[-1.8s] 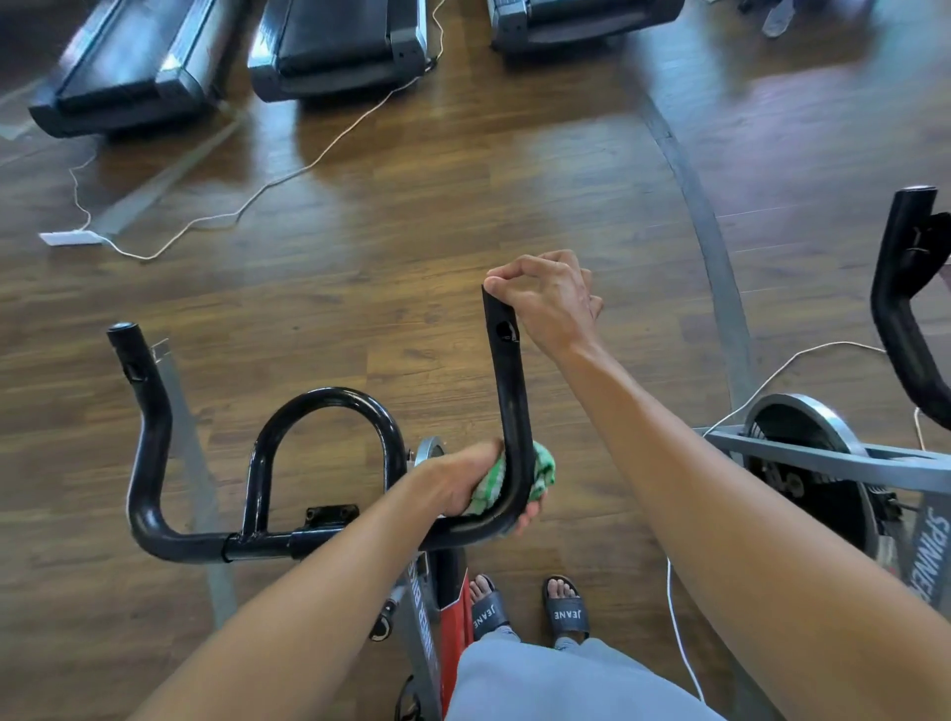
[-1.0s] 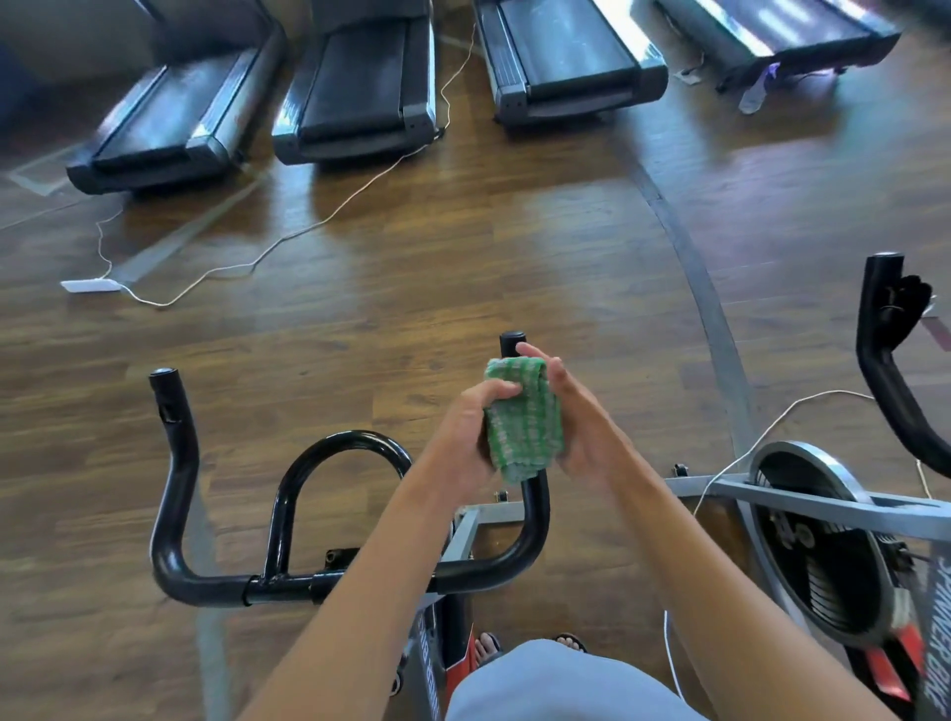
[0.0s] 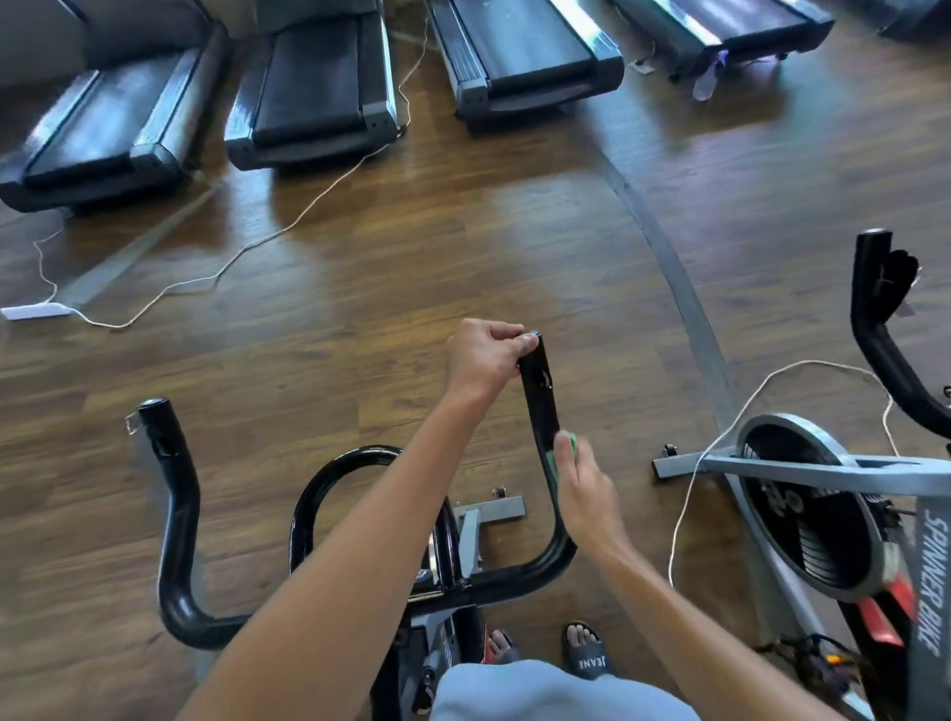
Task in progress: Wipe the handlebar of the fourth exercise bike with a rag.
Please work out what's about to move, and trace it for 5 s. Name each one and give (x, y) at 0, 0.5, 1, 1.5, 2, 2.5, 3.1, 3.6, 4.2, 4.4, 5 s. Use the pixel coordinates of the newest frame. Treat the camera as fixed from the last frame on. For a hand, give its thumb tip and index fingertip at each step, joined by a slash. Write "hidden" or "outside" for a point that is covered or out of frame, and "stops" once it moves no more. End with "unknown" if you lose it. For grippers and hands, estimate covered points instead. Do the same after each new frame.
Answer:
green checkered rag: (559, 458) (567, 458) (499, 596) (540, 434) (411, 493) (315, 549) (236, 581) (303, 612) (421, 603) (419, 597) (435, 599)
left hand: (535, 341)/(524, 336) (537, 338)/(529, 340) (534, 338)/(532, 338) (358, 423)/(367, 409) (181, 559)/(159, 550) (162, 572)/(157, 551) stops
right hand: (563, 435)/(548, 446) (523, 446)/(550, 454) (539, 531)/(534, 560) (516, 438)/(537, 411) (405, 519)/(413, 461) (264, 626)/(267, 591) (222, 595)/(231, 573) (312, 652)/(251, 623) (392, 667)/(383, 591) (412, 627)/(389, 578) (459, 627)/(407, 609)

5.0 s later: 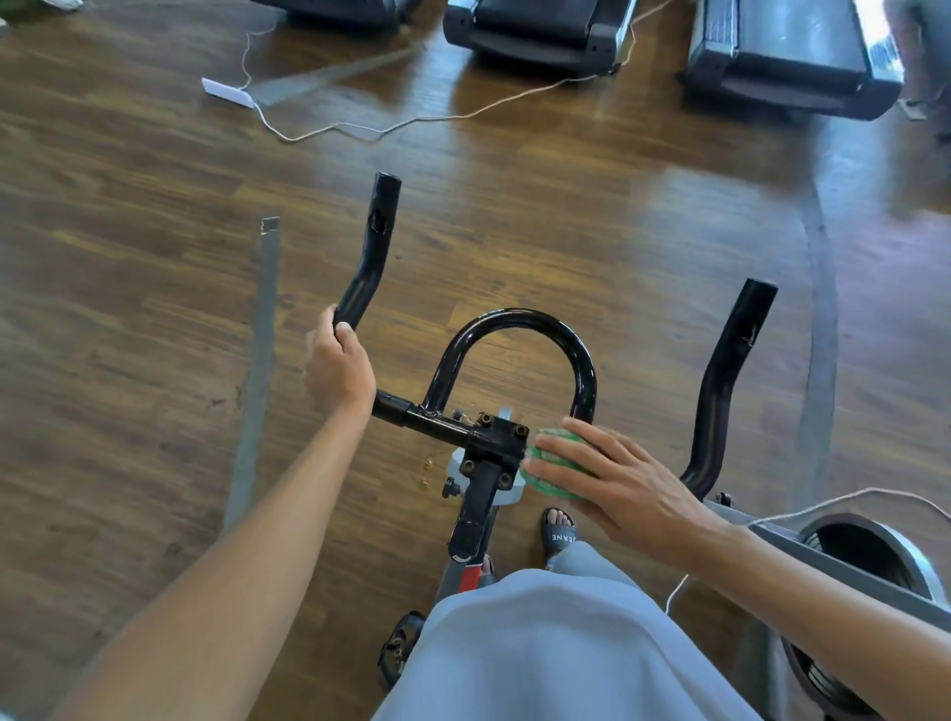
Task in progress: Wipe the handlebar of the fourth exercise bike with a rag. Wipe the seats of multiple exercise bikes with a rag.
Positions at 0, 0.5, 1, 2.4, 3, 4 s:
green checkered rag: (553, 462) (287, 338) hidden (580, 216) (943, 123) (668, 43)
left hand: (334, 325)/(328, 307) (263, 341)/(323, 326) (294, 320)/(344, 322) (573, 181)/(567, 185) (935, 88)/(914, 103) (632, 11)/(658, 29)
right hand: (561, 496)/(528, 455) (293, 349)/(282, 331) (363, 231)/(371, 223) (583, 193)/(571, 199) outside/(947, 109) (656, 23)/(650, 29)

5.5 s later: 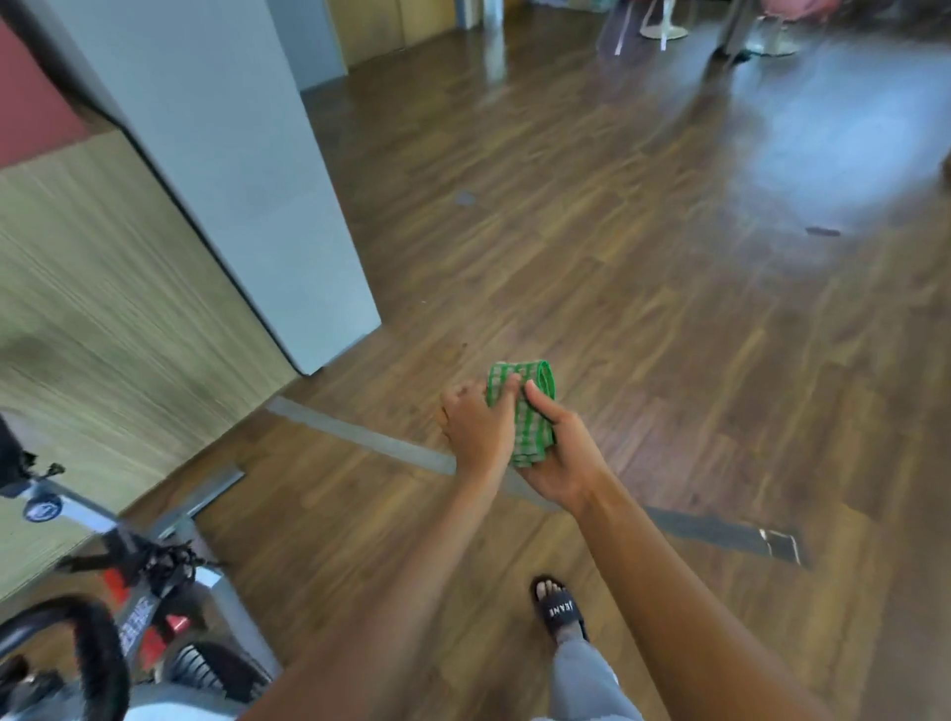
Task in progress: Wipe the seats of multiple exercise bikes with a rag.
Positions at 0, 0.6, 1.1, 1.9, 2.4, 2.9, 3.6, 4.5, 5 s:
green checkered rag: (525, 409) (295, 296) (79, 370) outside outside outside outside outside outside
left hand: (512, 373)/(502, 392) (260, 265)/(266, 295) outside/(28, 404) outside outside outside outside outside outside
right hand: (520, 391)/(489, 390) (275, 276)/(262, 300) (50, 346)/(49, 374) outside outside outside outside outside outside

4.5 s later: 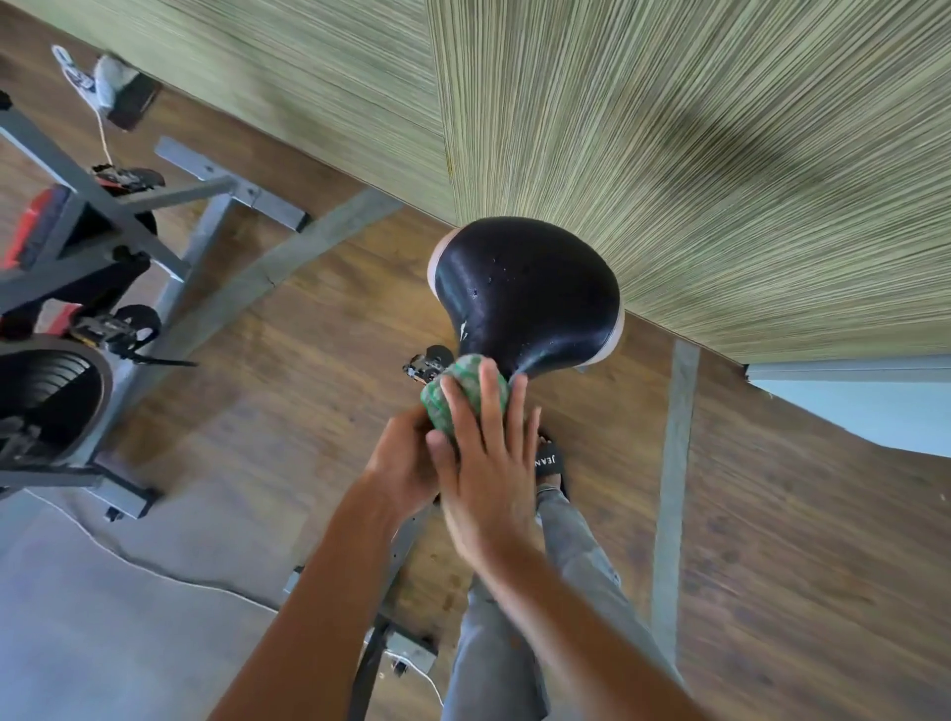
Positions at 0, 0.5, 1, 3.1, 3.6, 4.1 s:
green checkered rag: (462, 391) (435, 388) (439, 341) hidden (602, 247) (430, 302)
left hand: (450, 405)/(487, 402) (401, 390)/(470, 382) (391, 388)/(475, 382) (451, 388)/(472, 397) (443, 387)/(459, 399) (427, 383)/(465, 383)
right hand: (441, 425)/(452, 371) (449, 414)/(436, 381) (455, 350)/(436, 326) unknown

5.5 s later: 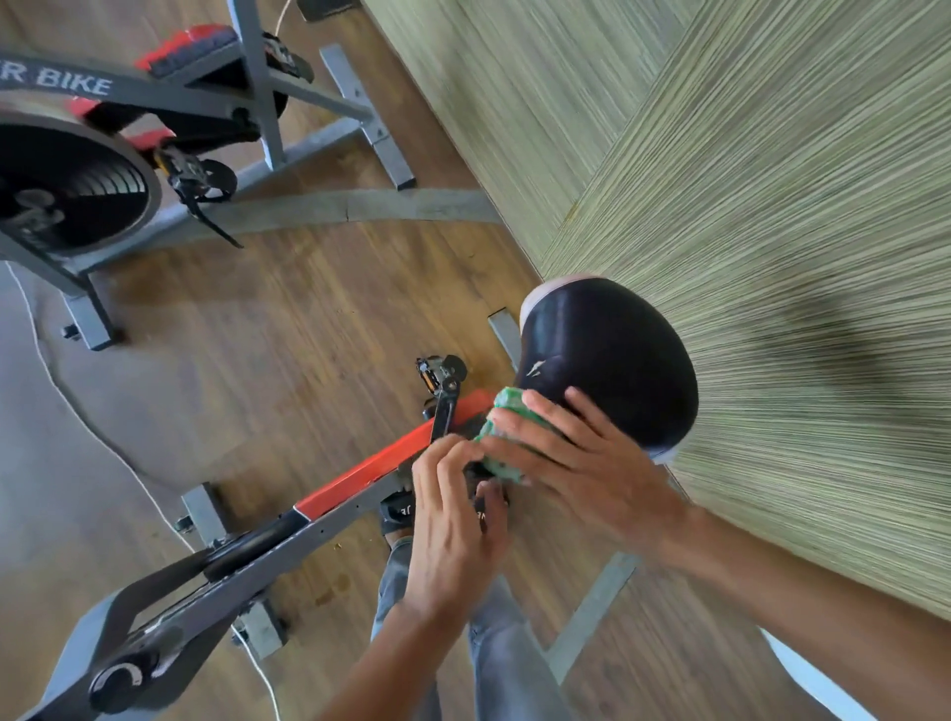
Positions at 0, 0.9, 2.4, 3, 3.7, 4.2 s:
green checkered rag: (510, 431) (625, 346) (519, 403) hidden hidden hidden
left hand: (488, 478)/(478, 443) (487, 475)/(524, 419) (445, 483)/(461, 422) outside unknown
right hand: (525, 465)/(492, 419) (648, 339)/(658, 300) (512, 436)/(520, 386) unknown

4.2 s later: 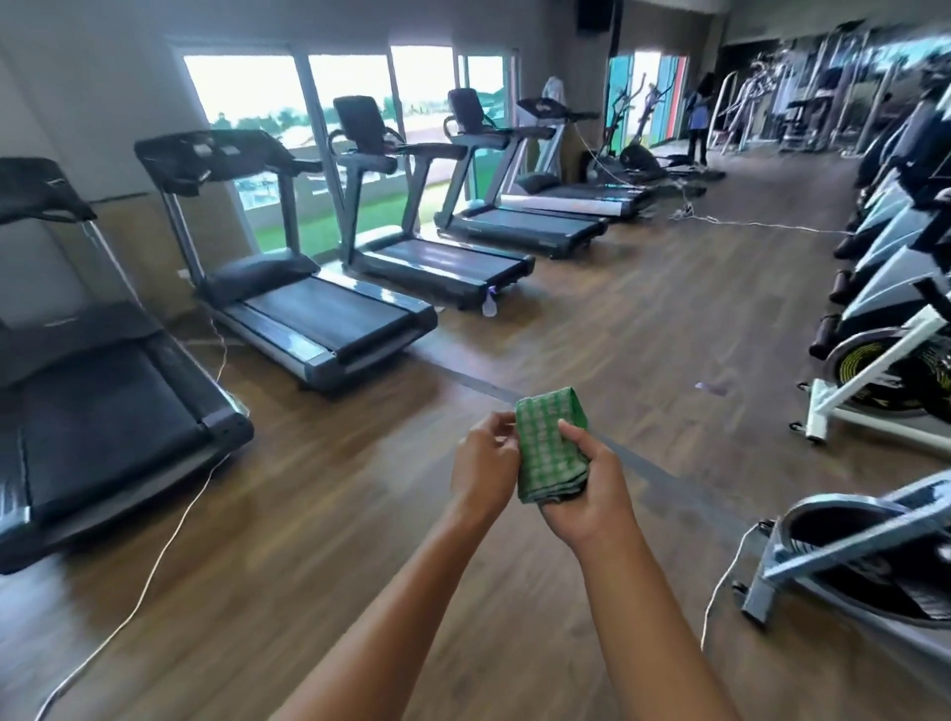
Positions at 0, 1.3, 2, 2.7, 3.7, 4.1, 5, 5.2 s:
green checkered rag: (550, 444) (677, 270) (873, 254) outside outside outside outside outside
left hand: (516, 440)/(532, 421) (663, 273)/(679, 270) (864, 258)/(879, 257) outside outside outside outside outside
right hand: (548, 430)/(532, 419) (680, 259)/(674, 264) (886, 240)/(880, 245) outside outside outside outside outside

